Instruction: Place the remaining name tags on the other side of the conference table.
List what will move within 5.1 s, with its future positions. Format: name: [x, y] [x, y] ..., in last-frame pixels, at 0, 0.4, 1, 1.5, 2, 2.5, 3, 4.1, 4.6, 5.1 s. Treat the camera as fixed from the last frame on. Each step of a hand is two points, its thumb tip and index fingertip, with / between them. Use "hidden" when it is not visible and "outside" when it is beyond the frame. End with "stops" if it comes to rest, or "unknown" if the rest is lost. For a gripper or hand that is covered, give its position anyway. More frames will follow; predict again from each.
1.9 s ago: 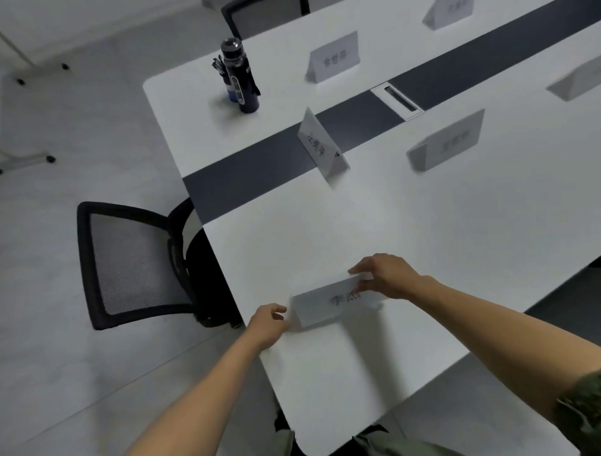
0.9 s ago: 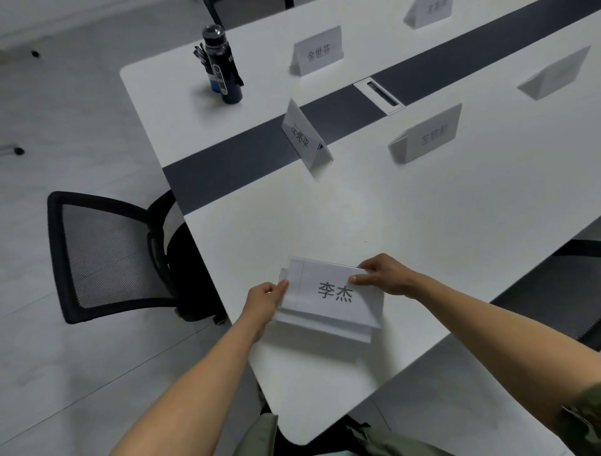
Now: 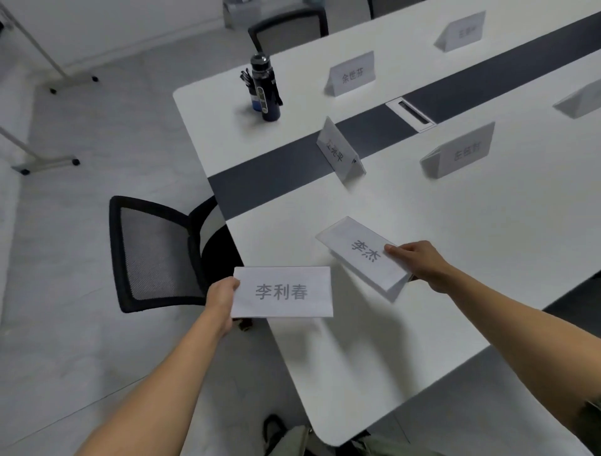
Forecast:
white name tag reading 李杰: [364, 252] [223, 231] outside outside [16, 105] [91, 55] [150, 8] outside outside outside
white name tag reading 李利春: [282, 291] [132, 280] outside outside outside [38, 69] [105, 13] outside outside outside
left hand: [239, 284]/[245, 284] [40, 278]/[57, 282] outside outside outside outside/[3, 47] outside outside outside outside
right hand: [385, 247]/[388, 263] [234, 224]/[240, 239] outside/[1, 249] outside [11, 93]/[22, 102] [82, 39]/[91, 51] outside/[149, 2] outside outside outside

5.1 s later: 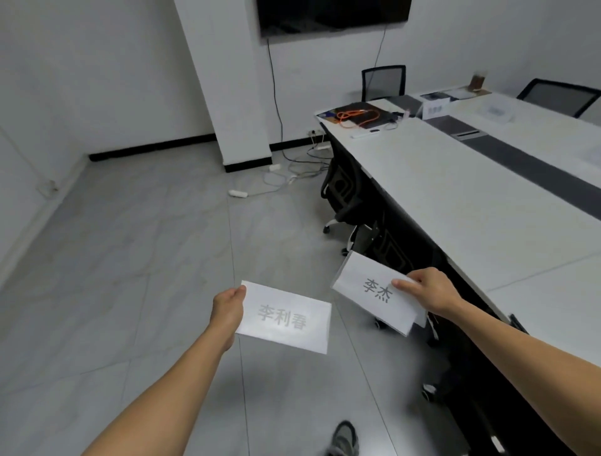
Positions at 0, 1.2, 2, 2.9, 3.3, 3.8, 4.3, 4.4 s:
white name tag reading 李杰: [377, 291] [391, 135] [441, 152] [440, 161] [440, 161] [447, 169] [487, 188] [494, 188]
white name tag reading 李利春: [284, 317] [341, 124] [400, 129] [401, 140] stops
left hand: [242, 289]/[250, 298] [328, 110]/[332, 112] [393, 117]/[393, 117] [392, 126]/[392, 126] [428, 128]/[431, 129] [441, 155]/[444, 154] [472, 171]/[473, 171] [478, 173]/[480, 172]
right hand: [391, 282]/[400, 294] [400, 129]/[402, 137] [451, 148]/[453, 153] [444, 163]/[457, 163] [452, 165]/[463, 171] [463, 174]/[467, 179] [514, 192]/[522, 198] [521, 193]/[528, 199]

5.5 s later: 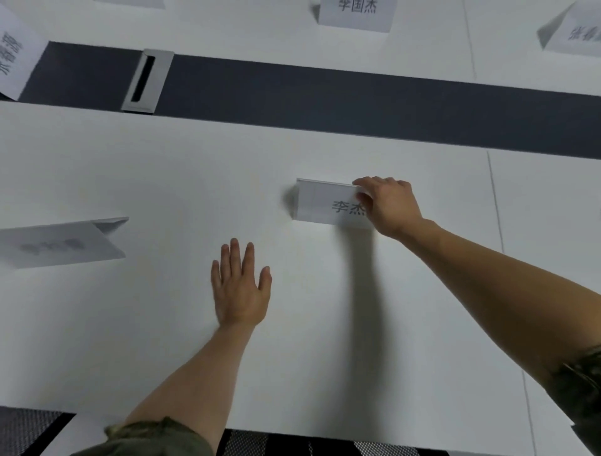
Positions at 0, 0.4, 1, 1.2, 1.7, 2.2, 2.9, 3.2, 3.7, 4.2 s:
white name tag reading 李利春: [54, 244] [54, 244] [54, 244] [54, 244] [54, 244] [54, 244] [54, 244] [55, 244] [36, 207] [40, 203]
left hand: [263, 269]/[245, 247] [263, 269]/[245, 248] [245, 296]/[241, 283] [210, 322]/[208, 307] outside outside outside outside outside outside
right hand: [365, 195]/[357, 186] [360, 200]/[359, 179] [372, 275]/[370, 255] [348, 304]/[344, 280] [140, 442]/[154, 393] [15, 348]/[37, 311] [24, 252]/[62, 231] [61, 242]/[113, 224] [41, 211]/[60, 206] [28, 191]/[49, 163]

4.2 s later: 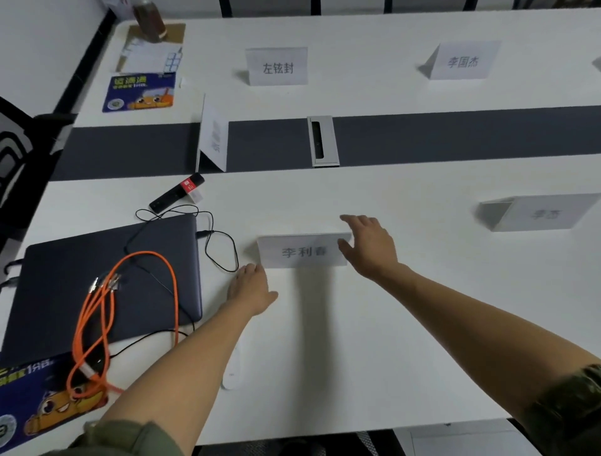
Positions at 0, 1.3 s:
white name tag reading 李利春: [304, 250] [293, 227]
left hand: [277, 291]/[258, 271] [280, 305]/[256, 261]
right hand: [340, 237]/[344, 213] [313, 218]/[308, 206]

